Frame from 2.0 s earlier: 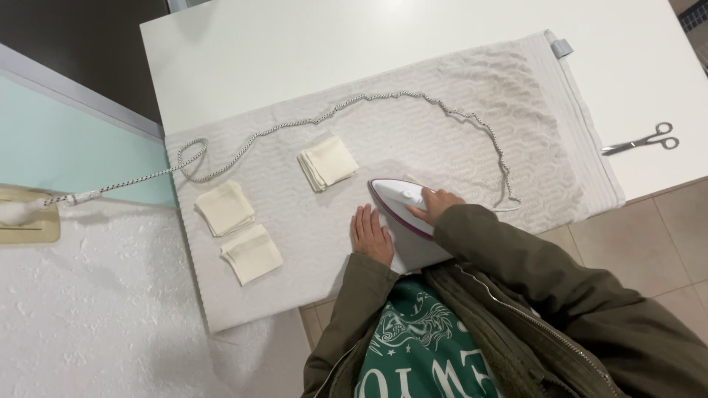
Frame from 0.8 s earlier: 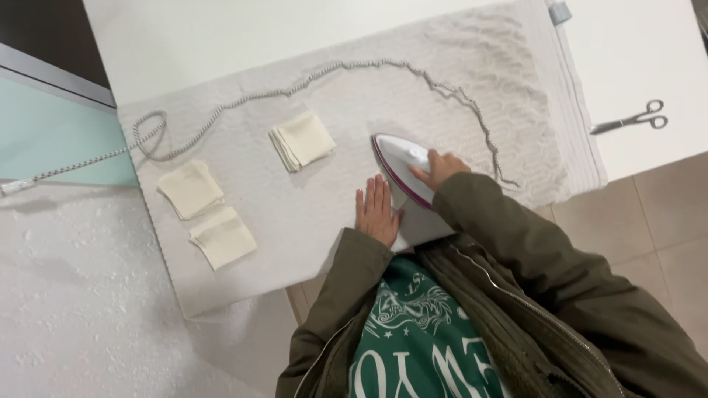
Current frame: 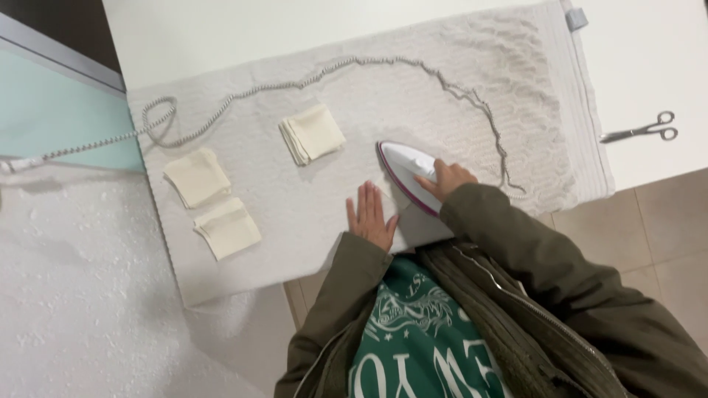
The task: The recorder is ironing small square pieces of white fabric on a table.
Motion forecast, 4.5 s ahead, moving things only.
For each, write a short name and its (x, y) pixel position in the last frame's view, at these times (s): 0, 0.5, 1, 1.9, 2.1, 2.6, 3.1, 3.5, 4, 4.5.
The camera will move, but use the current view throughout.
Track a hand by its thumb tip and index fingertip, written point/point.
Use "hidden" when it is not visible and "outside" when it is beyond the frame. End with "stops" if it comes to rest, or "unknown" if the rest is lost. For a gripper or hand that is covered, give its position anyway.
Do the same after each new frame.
white and purple iron: (413, 175) (406, 178) (398, 182) (400, 177) (406, 177) (411, 175) (407, 172) (401, 186) (404, 175) (455, 165)
left hand: (396, 220)/(375, 191) (390, 221)/(365, 194) (391, 220)/(365, 193) (391, 216)/(376, 189) (392, 216)/(375, 187) (392, 216)/(377, 187) (393, 216)/(372, 188) (389, 212)/(369, 189) (388, 214)/(367, 186) (391, 185)/(382, 176)
right hand: (415, 179)/(437, 171) (410, 187)/(432, 178) (403, 189)/(425, 179) (406, 185)/(428, 177) (408, 180)/(431, 173) (413, 177)/(436, 172) (410, 178)/(433, 172) (404, 191)/(424, 181) (407, 180)/(429, 172) (457, 169)/(480, 164)

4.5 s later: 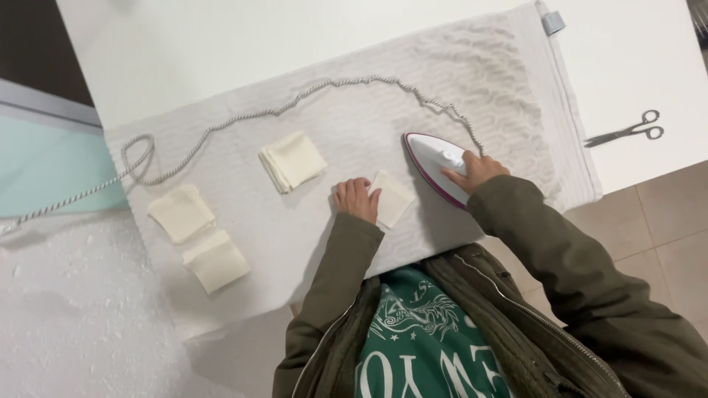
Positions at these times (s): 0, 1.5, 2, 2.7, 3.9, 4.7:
white and purple iron: (441, 166) (403, 179) (394, 176) (409, 176) (458, 155) (454, 154)
white fabric square: (389, 199) (388, 181) (388, 181) (388, 181) (205, 218) (174, 216)
left hand: (379, 191)/(369, 183) (353, 178)/(349, 164) (351, 183)/(347, 170) (371, 177)/(361, 164) (196, 212)/(186, 202) (316, 179)/(310, 158)
right hand: (443, 170)/(467, 163) (405, 186)/(424, 178) (399, 189)/(419, 179) (413, 182)/(432, 177) (459, 150)/(483, 142) (458, 151)/(480, 143)

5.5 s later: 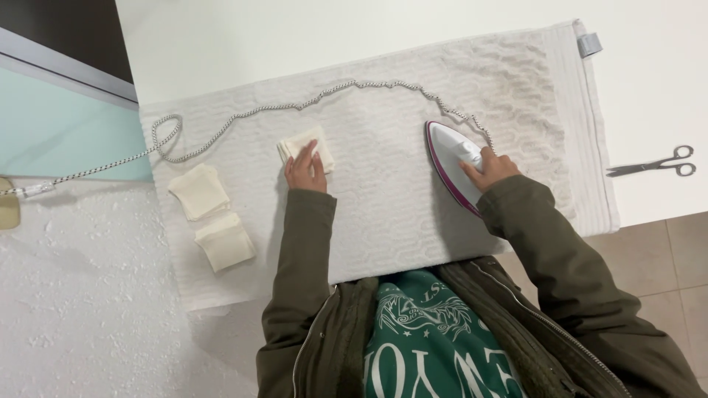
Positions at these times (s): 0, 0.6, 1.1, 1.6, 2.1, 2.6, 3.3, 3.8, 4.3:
white and purple iron: (458, 164) (437, 180) (411, 203) (403, 203) (384, 192) (386, 192) (392, 202) (395, 194) (402, 203)
white fabric square: (309, 153) (403, 197) (392, 210) stops
left hand: (319, 155)/(318, 143) (406, 231)/(411, 209) (360, 224)/(359, 216) (350, 220)/(345, 210) (377, 235)/(360, 213) (381, 235)/(367, 214) (399, 259)/(388, 237) (401, 307)/(392, 278) (389, 321)/(388, 306)
right hand: (461, 164)/(483, 164) (442, 186)/(463, 174) (412, 212)/(428, 197) (405, 212)/(423, 196) (387, 200)/(407, 184) (386, 197)/(406, 179) (391, 206)/(410, 187) (397, 202)/(418, 186) (403, 209)/(424, 196)

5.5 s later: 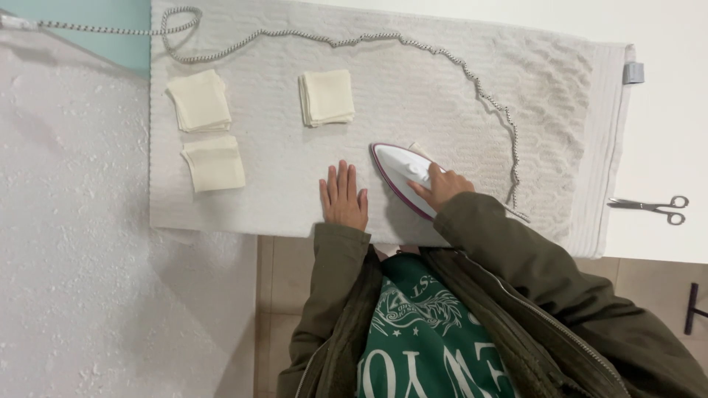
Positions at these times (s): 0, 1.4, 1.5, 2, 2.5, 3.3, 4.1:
white and purple iron: (407, 177) (421, 168) (418, 160) (422, 163) (418, 163) (414, 178) (410, 180)
left hand: (364, 190)/(350, 165) (397, 210)/(395, 181) (398, 211)/(396, 181) (397, 210)/(396, 181) (397, 209)/(394, 180) (387, 204)/(385, 191) (385, 203)/(386, 191)
right hand: (409, 184)/(433, 174) (423, 172)/(447, 166) (421, 168)/(446, 166) (425, 169)/(450, 164) (421, 168)/(446, 161) (415, 184)/(439, 174) (413, 185)/(438, 179)

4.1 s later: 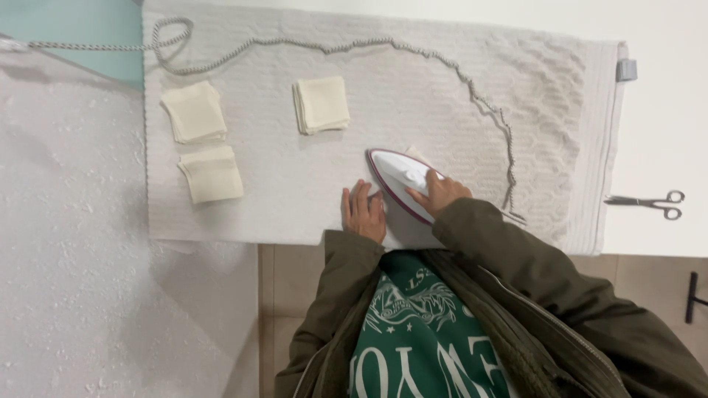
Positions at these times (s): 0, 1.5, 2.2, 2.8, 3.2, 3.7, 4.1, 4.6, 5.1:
white and purple iron: (404, 184) (428, 166) (471, 143) (464, 139) (460, 139) (420, 183) (410, 198) (405, 199) (398, 199)
white fabric square: (408, 177) (404, 179) (341, 183) (328, 188) (319, 191) stops
white fabric square: (323, 104) (323, 104) (323, 104) (316, 98) (369, 133) (406, 193) (401, 196) stops
left hand: (380, 207)/(380, 195) (396, 176)/(379, 167) (334, 181)/(324, 165) (340, 123)/(335, 103) (372, 149)/(375, 140) (393, 224)/(395, 210) (371, 222)/(378, 208) (366, 225)/(372, 217) (366, 225)/(372, 219)
right hand: (406, 188)/(431, 181) (430, 170)/(455, 165) (470, 140)/(494, 136) (466, 139)/(491, 139) (462, 140)/(486, 138) (428, 187)/(446, 174) (411, 207)/(431, 193) (406, 210)/(427, 196) (402, 209)/(424, 198)

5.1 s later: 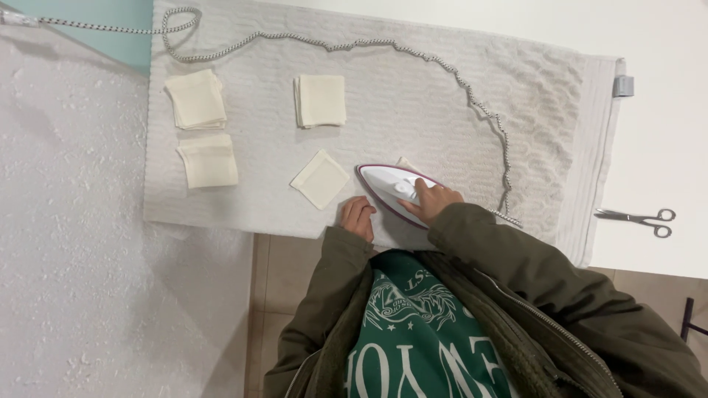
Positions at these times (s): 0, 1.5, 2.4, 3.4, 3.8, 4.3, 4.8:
white and purple iron: (398, 192) (412, 182) (411, 171) (402, 190) stops
left hand: (365, 216)/(371, 210) (373, 217)/(382, 197) (373, 216)/(383, 195) (374, 220)/(378, 206) (375, 220)/(376, 215) stops
right hand: (402, 203)/(423, 193) (412, 185)/(435, 178) (417, 178)/(440, 171) (402, 196)/(427, 191) stops

